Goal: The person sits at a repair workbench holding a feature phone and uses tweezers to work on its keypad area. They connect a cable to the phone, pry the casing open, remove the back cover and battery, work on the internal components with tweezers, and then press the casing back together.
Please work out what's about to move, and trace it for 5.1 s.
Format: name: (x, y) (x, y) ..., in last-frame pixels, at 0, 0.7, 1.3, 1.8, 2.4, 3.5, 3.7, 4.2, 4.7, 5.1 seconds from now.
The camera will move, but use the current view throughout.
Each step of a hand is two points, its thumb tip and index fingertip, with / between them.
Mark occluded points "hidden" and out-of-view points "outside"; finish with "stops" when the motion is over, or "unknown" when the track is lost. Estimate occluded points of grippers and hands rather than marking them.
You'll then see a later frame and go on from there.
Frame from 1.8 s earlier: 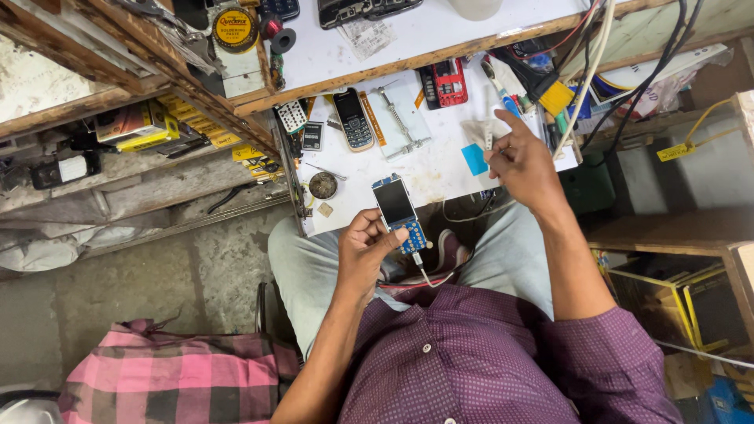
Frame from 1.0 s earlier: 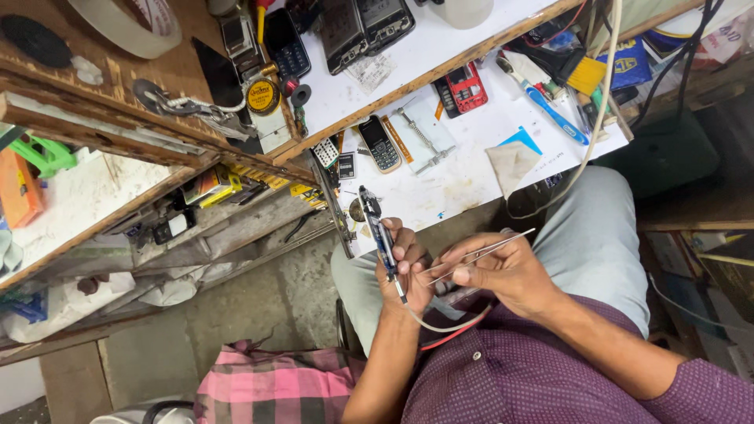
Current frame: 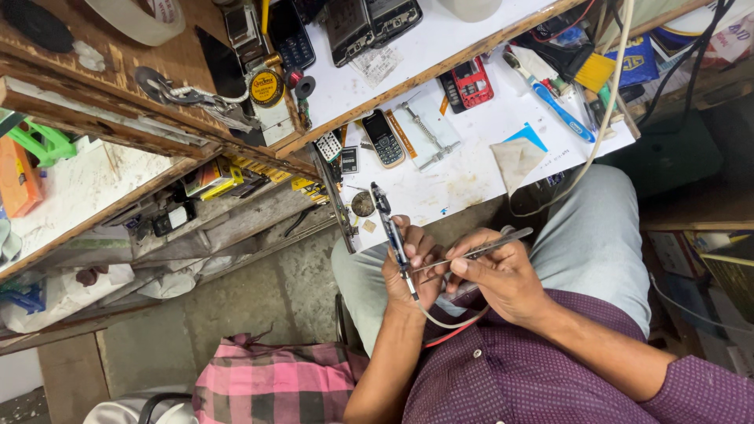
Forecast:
feature phone with exposed blue keypad board: (390, 228) (395, 227) (411, 215) (426, 202) (446, 197) (457, 192) (456, 191) (460, 192) (465, 194) (469, 196)
metal tweezers: (474, 251) (472, 249) (477, 230) (492, 219) (511, 212) (536, 203) (535, 204) (539, 205) (534, 208) (535, 211)
white charging cable: (577, 180) (581, 175) (587, 162) (601, 140) (609, 120) (600, 125) stops
left hand: (390, 248)/(400, 225) (394, 248)/(405, 221) (407, 231)/(416, 207) (428, 221)/(428, 210) (451, 212)/(446, 197) (464, 210)/(454, 192) (463, 211)/(454, 193) (467, 211)/(457, 194) (470, 213)/(459, 197) (474, 213)/(463, 198)
right hand: (463, 264)/(455, 256) (464, 261)/(458, 253) (472, 236)/(465, 232) (485, 226)/(481, 223) (506, 215)/(502, 212) (527, 209)/(525, 205) (525, 210)/(521, 206) (527, 212)/(524, 208) (530, 212)/(527, 208) (533, 214)/(530, 209)

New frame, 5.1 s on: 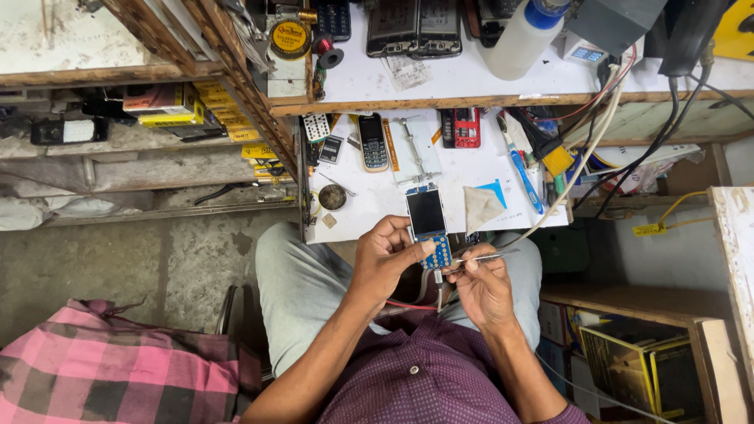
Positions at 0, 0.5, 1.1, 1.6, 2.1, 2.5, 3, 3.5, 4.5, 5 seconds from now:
feature phone with exposed blue keypad board: (429, 227) (431, 227) (435, 224) (437, 221) (438, 223) (437, 224) (436, 223) (420, 216) (399, 206) (403, 211)
metal tweezers: (474, 259) (482, 258) (485, 253) (487, 252) (488, 252) (491, 252) (489, 250) (484, 235) (484, 185) (484, 185)
left hand: (429, 245)/(422, 228) (431, 247)/(423, 229) (435, 242)/(428, 225) (437, 240)/(429, 223) (438, 241)/(430, 225) (437, 241)/(427, 228) (436, 240)/(427, 226) (421, 234)/(412, 217) (404, 222)/(394, 207) (407, 225)/(398, 213)
right hand: (471, 261)/(470, 256) (471, 263)/(470, 259) (473, 259)/(472, 255) (473, 257)/(473, 254) (475, 258)/(474, 255) (474, 255)/(472, 252) (474, 255)/(472, 251) (482, 229)/(481, 224) (416, 260)/(428, 248) (423, 258)/(427, 248)

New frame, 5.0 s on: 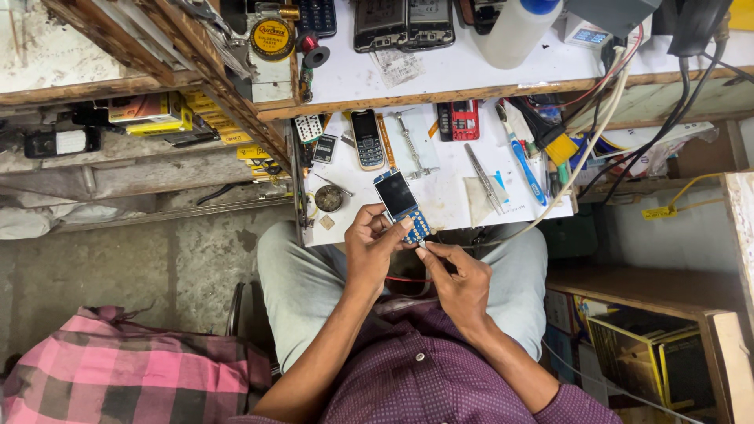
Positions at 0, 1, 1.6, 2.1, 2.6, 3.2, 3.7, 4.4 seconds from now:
feature phone with exposed blue keypad board: (402, 206) (405, 208) (406, 208) (405, 209) (399, 209) (424, 231) (439, 231) (415, 223)
left hand: (406, 221)/(397, 209) (411, 223)/(400, 211) (411, 222)/(400, 210) (410, 224)/(400, 213) (400, 220)/(390, 210) (422, 247)/(419, 225) (434, 255)/(420, 211) (404, 235)/(414, 219)
right hand: (423, 253)/(428, 243) (423, 249)/(433, 242) (422, 248)/(434, 240) (422, 250)/(434, 241) (421, 253)/(429, 240) (451, 237)/(446, 230) (442, 229)/(445, 236) (426, 238)/(422, 217)

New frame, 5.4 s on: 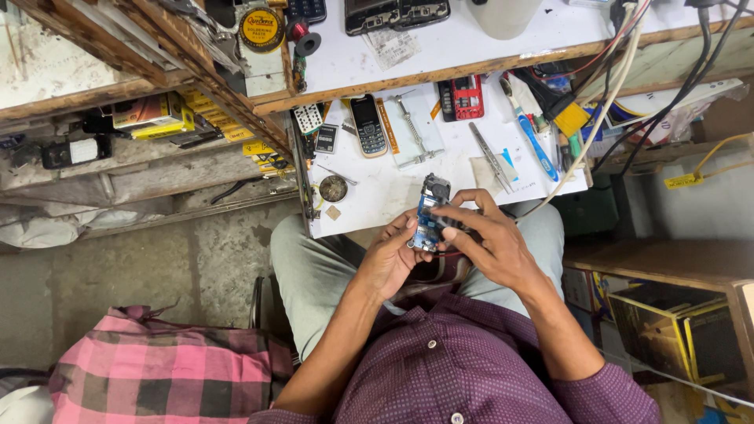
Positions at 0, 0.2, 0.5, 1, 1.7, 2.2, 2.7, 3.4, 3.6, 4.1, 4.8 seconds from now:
black and silver phone battery: (452, 221) (457, 215) (445, 213) (434, 218) stops
right hand: (448, 232)/(439, 211) (460, 225)/(457, 205) (449, 235)/(455, 213) (441, 241)/(438, 218) stops

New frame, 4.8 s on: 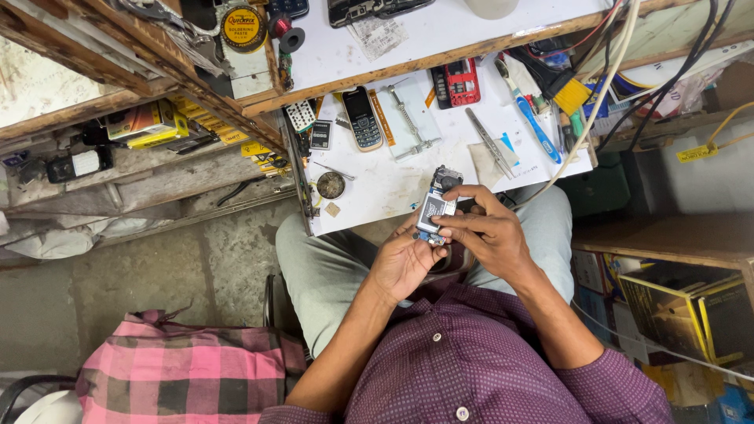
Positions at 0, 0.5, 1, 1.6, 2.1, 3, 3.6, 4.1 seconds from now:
feature phone with exposed blue keypad board: (438, 206) (438, 207) (439, 204) (440, 203) (433, 202) (426, 207) (415, 202) (415, 201)
black and silver phone battery: (437, 213) (437, 218) (438, 215) (446, 210) (447, 201) (445, 205) (435, 206) hidden
left hand: (419, 225)/(435, 201) (419, 224)/(438, 200) (433, 234)/(436, 197) (440, 222)/(429, 175) (438, 220)/(399, 167) (434, 222)/(432, 206) (424, 216)/(418, 209) (424, 215)/(418, 207)
right hand: (445, 232)/(438, 214) (441, 247)/(437, 222) (442, 242)/(442, 219) (453, 232)/(453, 207) (476, 220)/(457, 195) (442, 223)/(441, 194) (454, 221)/(448, 191) (494, 163)/(508, 133)

